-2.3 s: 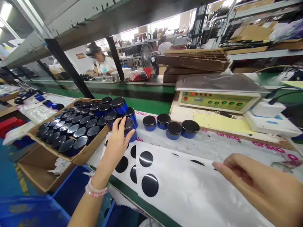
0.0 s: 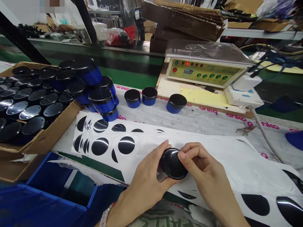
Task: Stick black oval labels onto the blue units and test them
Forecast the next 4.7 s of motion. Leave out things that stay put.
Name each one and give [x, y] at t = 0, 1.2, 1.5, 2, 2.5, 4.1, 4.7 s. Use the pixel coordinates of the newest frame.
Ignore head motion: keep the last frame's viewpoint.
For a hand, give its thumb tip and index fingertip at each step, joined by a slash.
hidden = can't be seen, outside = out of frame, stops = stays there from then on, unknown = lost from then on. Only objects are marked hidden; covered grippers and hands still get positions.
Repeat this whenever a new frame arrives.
blue unit with black top: [172, 164] [173, 164] [151, 140] [125, 112] stops
blue unit with black top: [133, 98] [133, 98] [133, 98] hidden hidden [188, 165] [184, 164]
blue unit with black top: [150, 96] [150, 96] [150, 96] [149, 96] [183, 110] stops
blue unit with black top: [177, 103] [177, 103] [177, 103] [174, 102] [204, 117] stops
black oval label: [174, 163] [174, 164] [151, 138] [125, 109] stops
black oval label: [126, 145] [126, 145] [126, 145] [126, 145] [126, 145] [237, 159] [189, 164]
left hand: [177, 177]/[168, 141] [170, 173]/[184, 151] [134, 118]/[139, 105] [153, 100]/[150, 87] [177, 123]/[174, 103] [187, 177]/[187, 135] [191, 182]/[178, 138]
right hand: [180, 151]/[184, 161] [208, 136]/[227, 149] [211, 142]/[230, 154] [172, 108]/[171, 95] [201, 125]/[205, 103] [244, 168]/[243, 171] [201, 159]/[200, 170]

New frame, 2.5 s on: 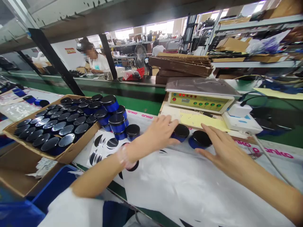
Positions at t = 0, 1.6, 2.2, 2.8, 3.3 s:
black oval label: [133, 165] [223, 179] [184, 182] stops
left hand: [175, 144]/[172, 127] [186, 200]/[181, 154] [191, 207]/[175, 157] [190, 205]/[177, 159] [190, 203]/[178, 160]
right hand: [197, 148]/[199, 128] [233, 188]/[236, 194] [196, 178]/[196, 191] [193, 178]/[198, 189] [194, 178]/[199, 191]

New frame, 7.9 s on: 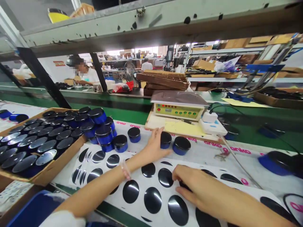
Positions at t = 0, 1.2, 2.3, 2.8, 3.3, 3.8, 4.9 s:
blue unit with black top: [165, 140] [173, 191] [176, 195] [176, 195] [177, 191] [132, 126] [132, 126]
blue unit with black top: [181, 146] [181, 146] [181, 146] [181, 146] [181, 146] [181, 146] [193, 196]
black oval label: [178, 210] [208, 203] [176, 190] [177, 190] [177, 188] [132, 124] [132, 124]
black oval label: [207, 218] [207, 218] [207, 218] [207, 218] [207, 218] [207, 218] [235, 212]
left hand: [169, 150]/[165, 129] [184, 208]/[168, 166] [186, 214]/[172, 170] [186, 214]/[173, 171] [179, 204]/[187, 181] [162, 136]/[159, 120] [202, 216]/[184, 168]
right hand: [182, 190]/[176, 186] [218, 202]/[228, 212] [183, 180]/[188, 193] [184, 181]/[188, 195] [199, 180]/[215, 195] unknown

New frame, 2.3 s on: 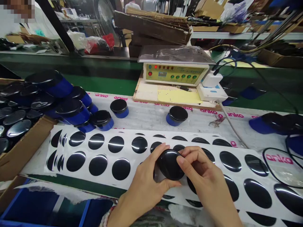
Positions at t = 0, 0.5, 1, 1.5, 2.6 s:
blue unit with black top: [169, 165] [169, 165] [171, 162] [114, 97] [114, 97]
blue unit with black top: [177, 115] [177, 115] [177, 115] [177, 115] [186, 164]
black oval label: [171, 164] [171, 164] [172, 162] [113, 94] [113, 94]
black oval label: [192, 185] [192, 185] [192, 185] [192, 185] [236, 181]
left hand: [179, 183]/[166, 145] [179, 182]/[167, 145] [174, 176]/[184, 155] [155, 107]/[151, 85] [195, 181]/[180, 140]
right hand: [179, 155]/[184, 166] [180, 155]/[184, 168] [198, 153]/[211, 163] unknown

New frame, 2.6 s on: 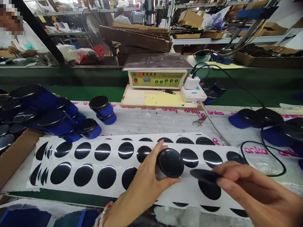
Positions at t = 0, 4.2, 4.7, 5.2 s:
blue unit with black top: [169, 164] [99, 94] stops
black oval label: [206, 175] [97, 86] stops
right hand: [211, 175]/[219, 179] [302, 166]/outside unknown

